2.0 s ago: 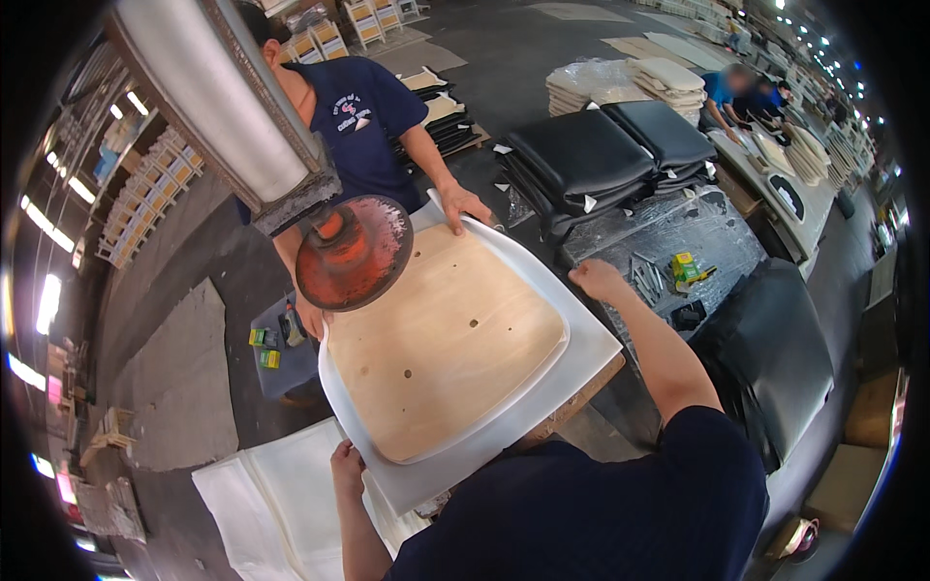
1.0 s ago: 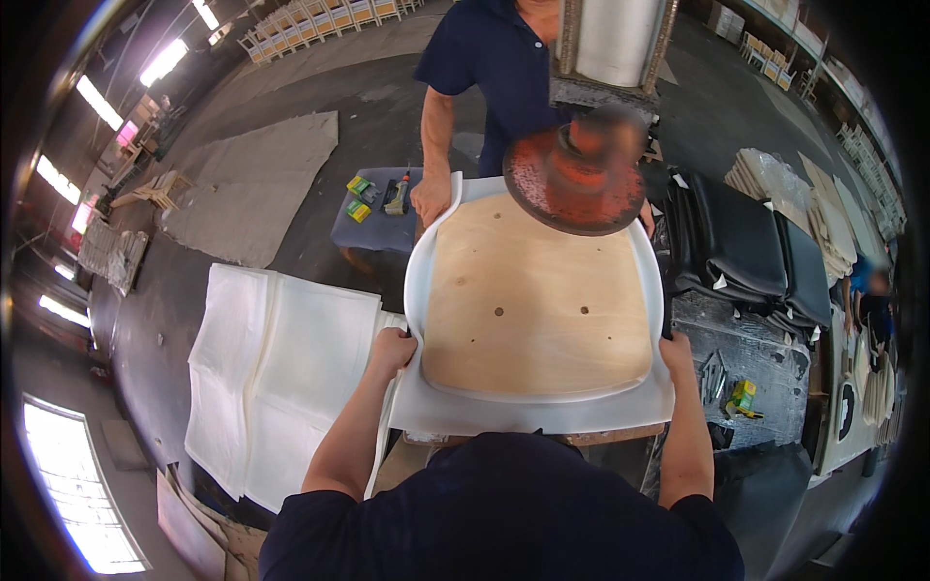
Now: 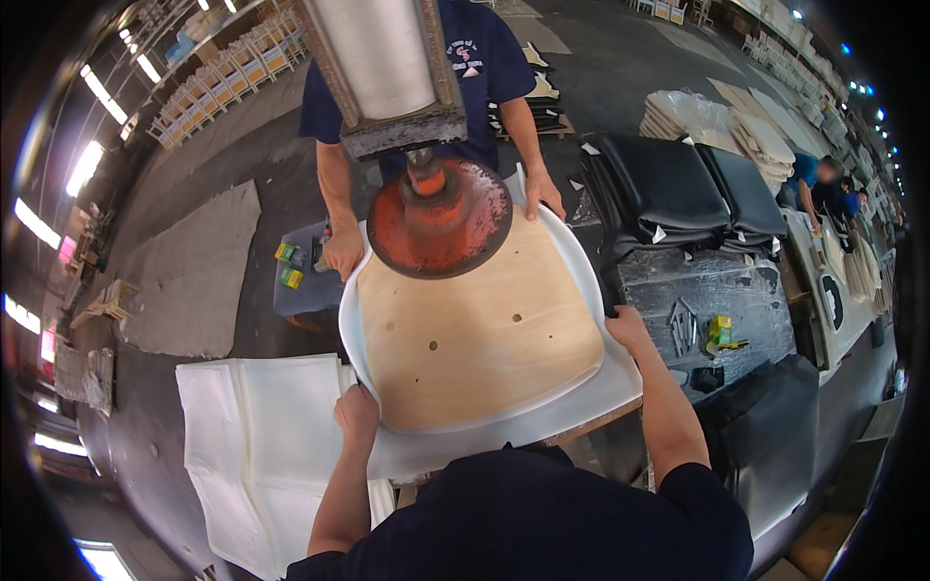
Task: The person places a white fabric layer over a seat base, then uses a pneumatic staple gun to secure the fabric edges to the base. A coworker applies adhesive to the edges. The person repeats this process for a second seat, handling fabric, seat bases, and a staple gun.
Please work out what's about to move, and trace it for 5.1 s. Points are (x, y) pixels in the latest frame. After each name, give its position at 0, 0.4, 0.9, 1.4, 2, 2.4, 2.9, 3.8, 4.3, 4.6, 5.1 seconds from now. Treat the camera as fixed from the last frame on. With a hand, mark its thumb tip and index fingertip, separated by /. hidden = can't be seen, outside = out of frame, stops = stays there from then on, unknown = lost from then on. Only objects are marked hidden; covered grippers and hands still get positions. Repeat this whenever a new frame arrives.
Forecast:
left hand: (361, 386)/(362, 397) (357, 382)/(361, 389) (361, 381)/(363, 391) (368, 375)/(368, 384) (365, 377)/(368, 399) (357, 380)/(364, 401) (402, 400)/(383, 398) (429, 379)/(428, 364) (400, 392)/(385, 363) (388, 402)/(376, 399) (433, 377)/(425, 351)
right hand: (600, 319)/(608, 308) (597, 317)/(611, 307) (599, 318)/(610, 309) (608, 310)/(616, 306) (591, 320)/(609, 324) (592, 320)/(609, 325) (529, 328)/(528, 333) (526, 348)/(523, 338) (590, 347)/(591, 330) (591, 338)/(596, 333) (540, 372)/(526, 324)

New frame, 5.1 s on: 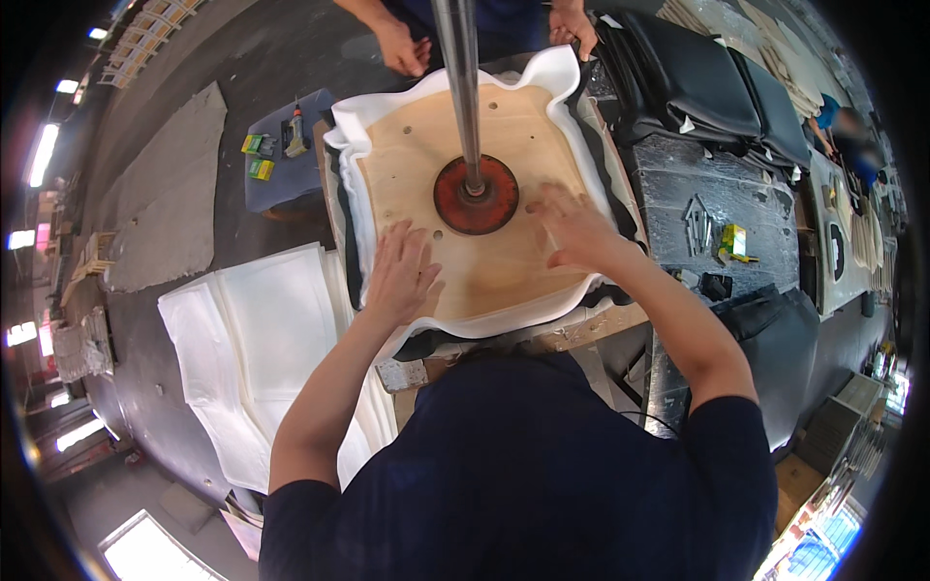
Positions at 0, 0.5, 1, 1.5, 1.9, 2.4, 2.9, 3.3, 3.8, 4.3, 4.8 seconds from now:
plywood seat with white padding and black cover: (477, 211) (477, 211) (481, 211) (480, 206) (478, 209) (478, 207) (484, 204) (488, 209) (489, 206) (504, 216) (509, 211)
left hand: (432, 266)/(422, 236) (431, 260)/(430, 232) (423, 340)/(451, 350) (428, 310)/(464, 329) (428, 322)/(447, 348) (407, 327)/(432, 343) (453, 308)/(467, 332) (417, 325)/(436, 343) (367, 303)/(376, 322) (405, 310)/(416, 322) (516, 348)/(515, 309)
right hand: (557, 261)/(543, 204) (542, 264)/(534, 204) (601, 288)/(586, 308) (585, 274)/(566, 318) (586, 281)/(581, 314) (567, 297)/(551, 332) (524, 293)/(511, 321) (565, 293)/(542, 320) (610, 278)/(600, 293) (646, 316)/(634, 323) (668, 305)/(676, 303)

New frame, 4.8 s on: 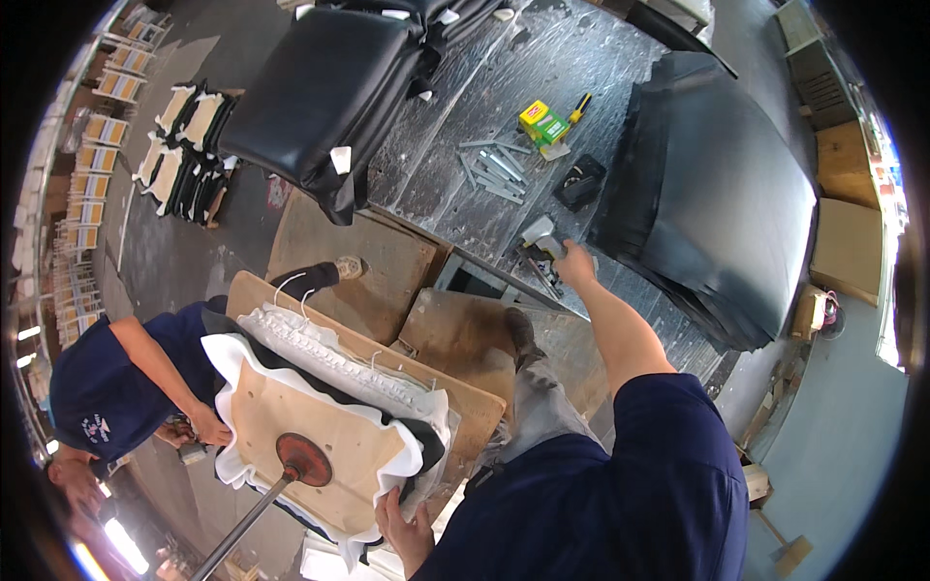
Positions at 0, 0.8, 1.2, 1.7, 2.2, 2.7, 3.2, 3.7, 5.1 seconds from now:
plywood seat with white padding and black cover: (317, 453) (315, 462) (314, 458) (315, 451) (319, 438) (325, 433) (327, 428) (319, 446) (312, 453)
gray pneumatic staple gun: (546, 244) (579, 338) (525, 468) (462, 482) (418, 452) (392, 447) (392, 444) (386, 437) (384, 436)
left hand: (421, 504)/(393, 486) (421, 503)/(407, 494) (417, 475)/(405, 471) (402, 457)/(395, 458) (393, 445)/(390, 442) (393, 441)/(390, 438) (394, 438)/(388, 426) (384, 450)/(379, 441) (385, 499)/(384, 505)
right hand: (559, 261)/(566, 244) (560, 330)/(565, 314) (514, 470)/(513, 449) (456, 488)/(457, 467) (414, 460)/(433, 449) (392, 453)/(410, 446) (395, 456)/(405, 435) (390, 449)/(402, 431) (386, 448)/(399, 427)

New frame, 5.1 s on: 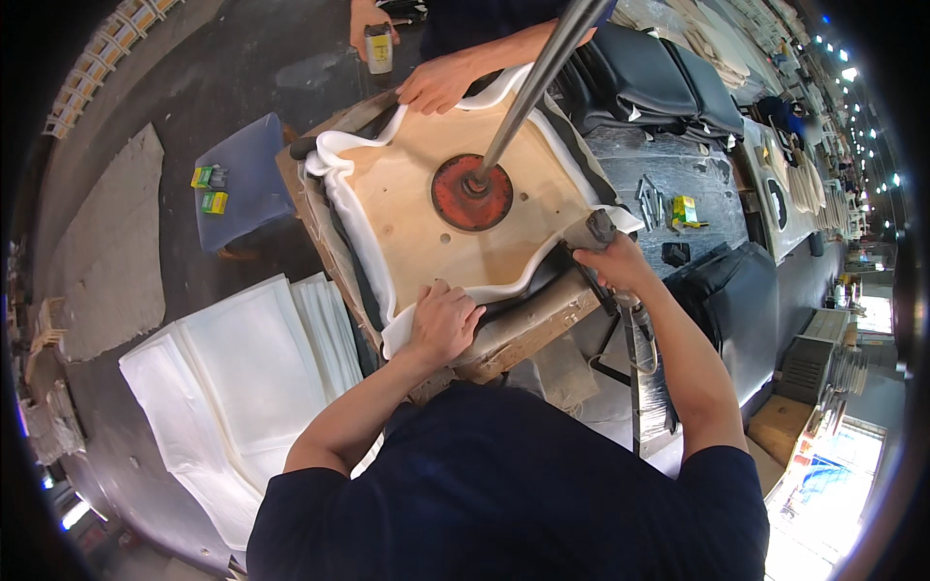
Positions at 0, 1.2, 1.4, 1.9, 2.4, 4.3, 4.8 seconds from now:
gray pneumatic staple gun: (590, 241) (519, 306) (520, 306) (520, 309) (516, 299) (600, 260) (590, 246)
left hand: (481, 310)/(466, 318) (483, 302)/(475, 310) (483, 301)/(475, 309) (483, 299)/(476, 310) (482, 301)/(477, 308) (554, 259)/(543, 252) (552, 252)/(549, 249)
right hand: (573, 253)/(583, 250) (496, 319)/(507, 317) (500, 323)/(511, 319) (500, 323)/(509, 320) (493, 317)/(503, 297) (580, 271)/(585, 273) (574, 258)/(587, 262)

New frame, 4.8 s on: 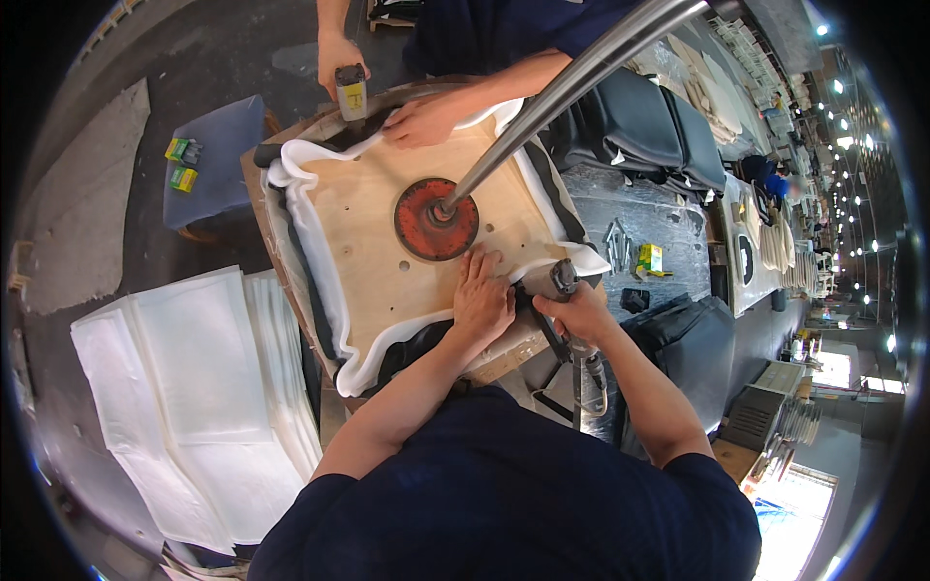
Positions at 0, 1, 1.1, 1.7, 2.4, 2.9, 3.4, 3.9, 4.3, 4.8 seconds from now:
gray pneumatic staple gun: (549, 290) (540, 292) (541, 291) (538, 297) (533, 300) (529, 311) (526, 302) (532, 318) (520, 323) (520, 318)
left hand: (510, 291)/(507, 287) (509, 299)/(500, 298) (508, 302)/(498, 300) (502, 305)/(495, 302) (496, 310)/(487, 305) (488, 314)/(481, 309) (472, 333)/(465, 317) (481, 319)/(472, 311) stops
right hand: (531, 301)/(544, 306) (523, 308)/(536, 309) (522, 306)/(536, 307) (514, 313)/(528, 311) (510, 318)/(524, 318) (509, 326)/(519, 325) (505, 319)/(516, 321) (510, 330)/(516, 326) (500, 336)/(506, 329) (498, 335)/(507, 328)

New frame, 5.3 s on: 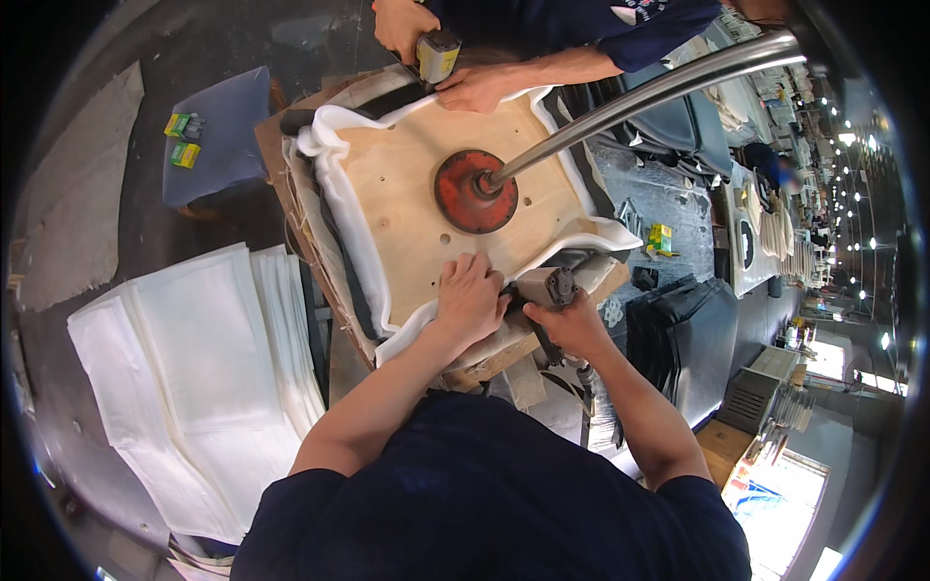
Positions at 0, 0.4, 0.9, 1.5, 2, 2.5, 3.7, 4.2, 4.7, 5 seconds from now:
plywood seat with white padding and black cover: (465, 208) (466, 205) (464, 204) (464, 206) (466, 209) (466, 204) (465, 217) (482, 230) (465, 209) (473, 201)
gray pneumatic staple gun: (545, 293) (546, 301) (543, 297) (536, 300) (531, 307) (526, 313) (545, 341) (537, 335) (525, 321) (533, 319)
left hand: (506, 298)/(497, 290) (501, 294)/(495, 290) (494, 298)/(490, 290) (491, 298)/(488, 291) (484, 297)/(483, 277) (487, 310)/(464, 250) (490, 353)/(498, 303) (393, 344)/(397, 345) (364, 312)/(360, 310) (368, 308)/(365, 306)
right hand: (526, 311)/(533, 298) (526, 318)/(532, 306) (523, 316)/(530, 307) (516, 320)/(524, 310) (508, 324)/(516, 316) (504, 326)/(512, 321) (522, 338)/(528, 334) (511, 341)/(523, 323) (504, 339)/(520, 296) (510, 335)/(516, 322)

